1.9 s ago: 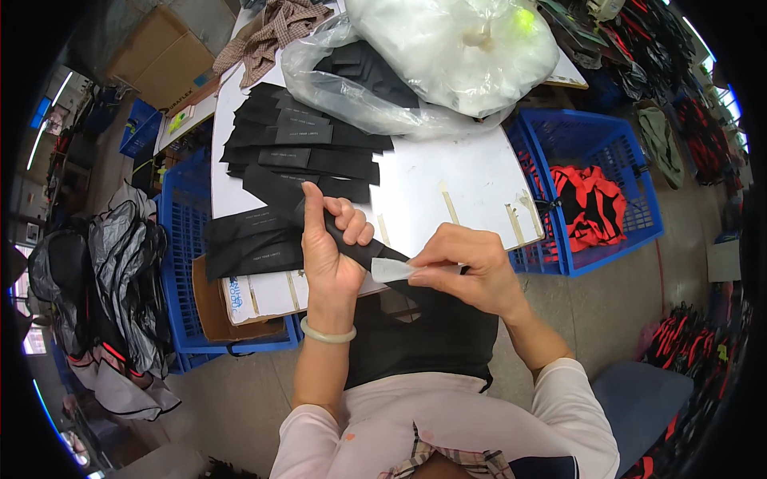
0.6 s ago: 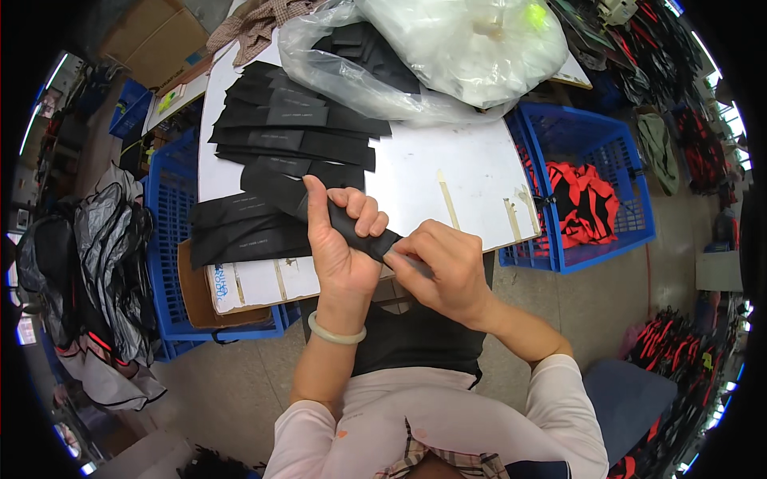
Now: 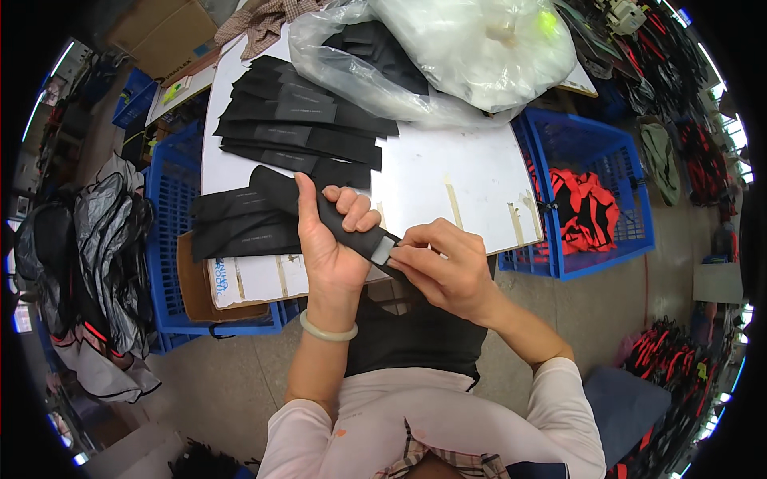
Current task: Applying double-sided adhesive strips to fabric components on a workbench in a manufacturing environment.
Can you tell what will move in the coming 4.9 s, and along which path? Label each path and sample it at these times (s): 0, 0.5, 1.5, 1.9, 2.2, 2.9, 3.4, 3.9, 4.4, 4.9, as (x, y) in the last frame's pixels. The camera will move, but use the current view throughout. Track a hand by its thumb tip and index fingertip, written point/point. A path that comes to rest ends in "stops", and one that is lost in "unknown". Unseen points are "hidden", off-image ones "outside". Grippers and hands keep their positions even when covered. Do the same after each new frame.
black fabric strap: (344, 225) (344, 226) (433, 246) (428, 242) (429, 246) (423, 246) stops
left hand: (292, 177)/(327, 200) (291, 177)/(328, 199) (423, 294)/(426, 255) (427, 283)/(438, 245) (430, 281)/(443, 244) (436, 277)/(452, 243) (438, 274)/(454, 245) (440, 275)/(453, 247) (446, 276)/(453, 247) (447, 281)/(460, 248)
right hand: (399, 261)/(405, 254) (390, 269)/(386, 249) (471, 251)/(469, 240) (464, 269)/(462, 243) (470, 264)/(469, 242) unknown

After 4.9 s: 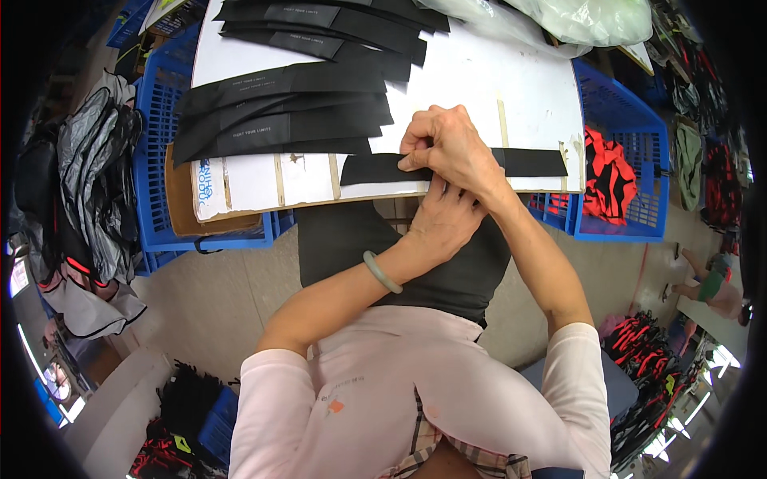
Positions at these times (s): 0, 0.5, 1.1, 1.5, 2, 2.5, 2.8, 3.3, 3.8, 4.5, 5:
black fabric strap: (458, 164) (458, 163) (421, 172) (263, 90) (257, 98) (252, 92) stops
black fabric strap: (301, 13) (301, 13) (301, 13) (301, 13) outside (342, 56) (383, 68) (417, 45) (439, 51) (426, 53) (449, 57)
left hand: (474, 209)/(496, 175) (476, 209)/(499, 173) (437, 193)/(457, 171) (298, 115)/(283, 100) (311, 116)/(290, 100) (352, 29)/(376, 17) (412, 33)/(421, 24) outside/(437, 23) (451, 20)/(467, 46) outside/(431, 36) outside/(440, 23)
right hand: (407, 162)/(415, 153) (407, 160)/(413, 150) (554, 143)/(550, 142) (430, 47)/(424, 43) outside (412, 113)/(431, 109) (444, 126)/(453, 133) (456, 115)/(472, 101) (451, 124)/(480, 98) (474, 101)/(487, 90) (461, 116)/(491, 82)

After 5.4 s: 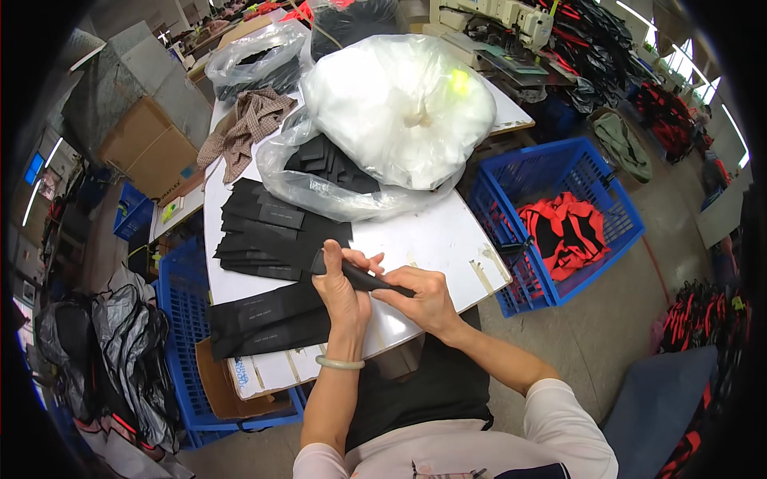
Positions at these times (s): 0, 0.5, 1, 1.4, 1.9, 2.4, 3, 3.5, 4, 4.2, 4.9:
black fabric strap: (348, 271) (319, 306) (314, 315) (334, 311) (338, 315) (329, 317) (330, 313) (333, 312) (329, 311) (332, 309) (322, 311)
translucent white strip: hidden hidden hidden (388, 293) (397, 308) (373, 306) (382, 324) (389, 320) (378, 321) (369, 321) hidden
left hand: (318, 238)/(341, 260) (299, 272)/(322, 293) (326, 280)/(337, 290) (373, 304)/(370, 269) (378, 310)/(371, 282) (362, 297)/(361, 292) (285, 270)/(319, 286) (281, 280)/(319, 289) (282, 275)/(315, 287) stops
right hand: (379, 293)/(382, 279) (418, 144)/(421, 140) (412, 182)/(417, 190) (394, 283)/(397, 302) (389, 302)/(394, 308) (379, 326)/(389, 304) (394, 335)/(406, 325) (391, 324)/(409, 319) (395, 329)/(403, 321) (378, 329)/(386, 321) (369, 347)/(361, 323)

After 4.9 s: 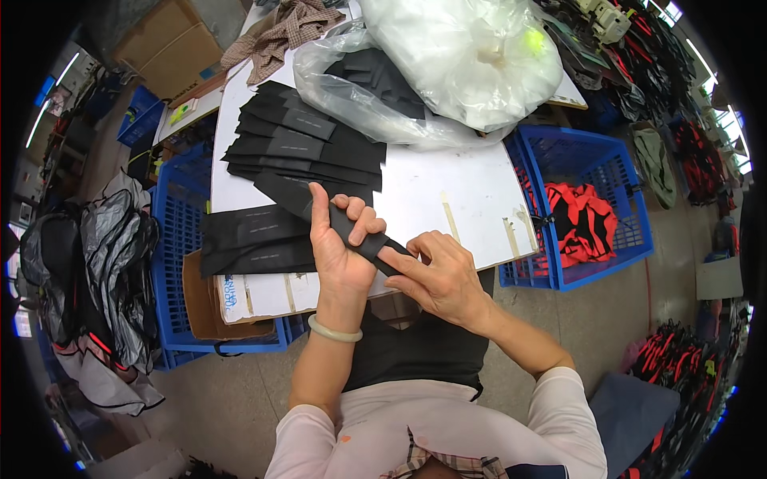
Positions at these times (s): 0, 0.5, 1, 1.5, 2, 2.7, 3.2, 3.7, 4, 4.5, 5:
black fabric strap: (352, 232) (355, 233) (381, 235) (438, 252) (426, 262) (422, 267) (417, 267) (415, 266) (415, 266) (417, 266) (423, 264)
left hand: (307, 186)/(339, 205) (315, 193)/(352, 215) (386, 223)/(413, 211) (441, 301)/(448, 273) (430, 290)/(442, 258) (434, 286)/(451, 259) (435, 284)/(452, 258) (434, 283)/(450, 260) (435, 284)/(450, 258) (439, 288)/(450, 260) (450, 287)/(456, 258)
right hand: (388, 285)/(387, 255) (406, 281)/(401, 259) (427, 265)/(430, 260) (463, 259)/(465, 247) (465, 280)/(461, 255) (466, 278)/(463, 256) (471, 274)/(467, 254) unknown

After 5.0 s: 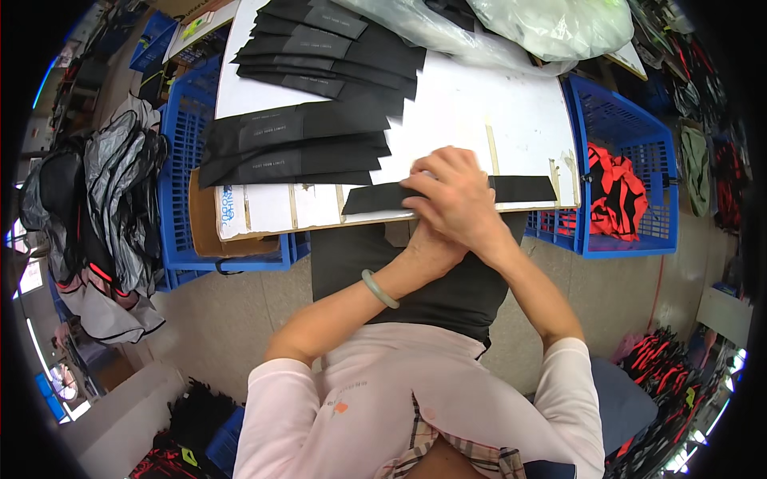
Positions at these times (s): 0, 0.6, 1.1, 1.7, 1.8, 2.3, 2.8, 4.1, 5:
black fabric strap: (451, 193) (452, 195) (446, 193) (459, 197) (444, 218) (286, 133) (276, 134) hidden hidden
small stack of black fabric straps: (280, 146) (280, 146) (280, 146) (280, 146) (280, 146) (280, 146) (280, 146) (211, 253) (202, 269)
left hand: (477, 224)/(490, 193) (459, 223)/(480, 197) (453, 224)/(479, 195) (463, 218)/(481, 195) (451, 224)/(477, 196) (279, 159)/(281, 125) (264, 202)/(244, 190) (219, 259)/(222, 239) (210, 274)/(216, 250)
right hand: (417, 203)/(417, 187) (527, 175)/(536, 161) (530, 186)/(541, 185) (541, 189)/(548, 191) (542, 205)/(551, 203) (360, 126)/(375, 119) (284, 135)/(300, 94) (229, 283)/(220, 228) (227, 272)/(206, 262)

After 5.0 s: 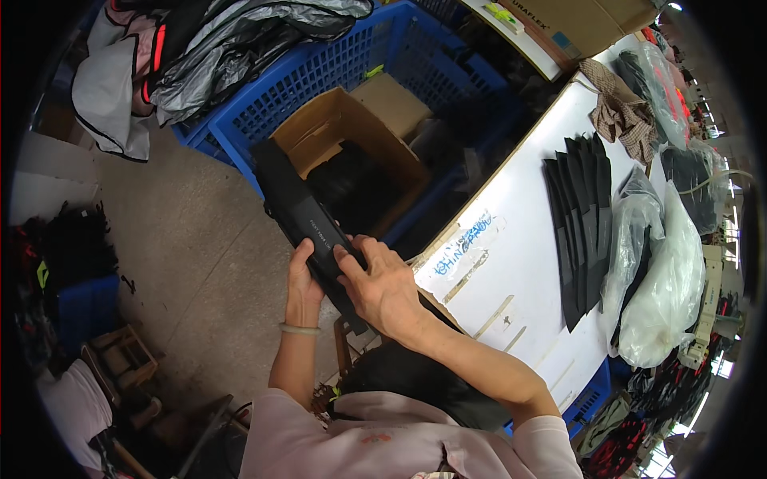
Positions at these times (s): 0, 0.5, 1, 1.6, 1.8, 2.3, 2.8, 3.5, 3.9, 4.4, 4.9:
small stack of black fabric straps: (314, 235) (322, 185) (338, 183) (366, 193) (366, 193) (366, 193) (366, 193) (366, 193) (366, 193) hidden hidden
fanned pile of black fabric straps: (581, 228) (581, 228) (581, 228) (581, 228) (581, 228) (568, 210) (543, 218) (550, 218) stops
black fabric strap: hidden hidden hidden hidden hidden hidden hidden (566, 217) (600, 278) (569, 348) (565, 343)
left hand: (308, 240)/(324, 214) (310, 180)/(315, 173) (347, 187)/(330, 193) (365, 223)/(361, 209) (468, 406)/(488, 406) (498, 380)/(527, 358) (507, 297)/(524, 255) (514, 290)/(525, 253) (515, 283)/(524, 247) (574, 338)/(580, 321) (583, 346)/(584, 341)
right hand: (350, 277)/(342, 247) (473, 267)/(488, 234) (476, 289)/(492, 255) (457, 267)/(477, 232) (483, 261)/(501, 237) (591, 197)/(599, 196) (560, 198)/(576, 196) (555, 221)/(569, 217) (586, 280)/(595, 287) (566, 368)/(579, 362) (548, 369)/(546, 367)

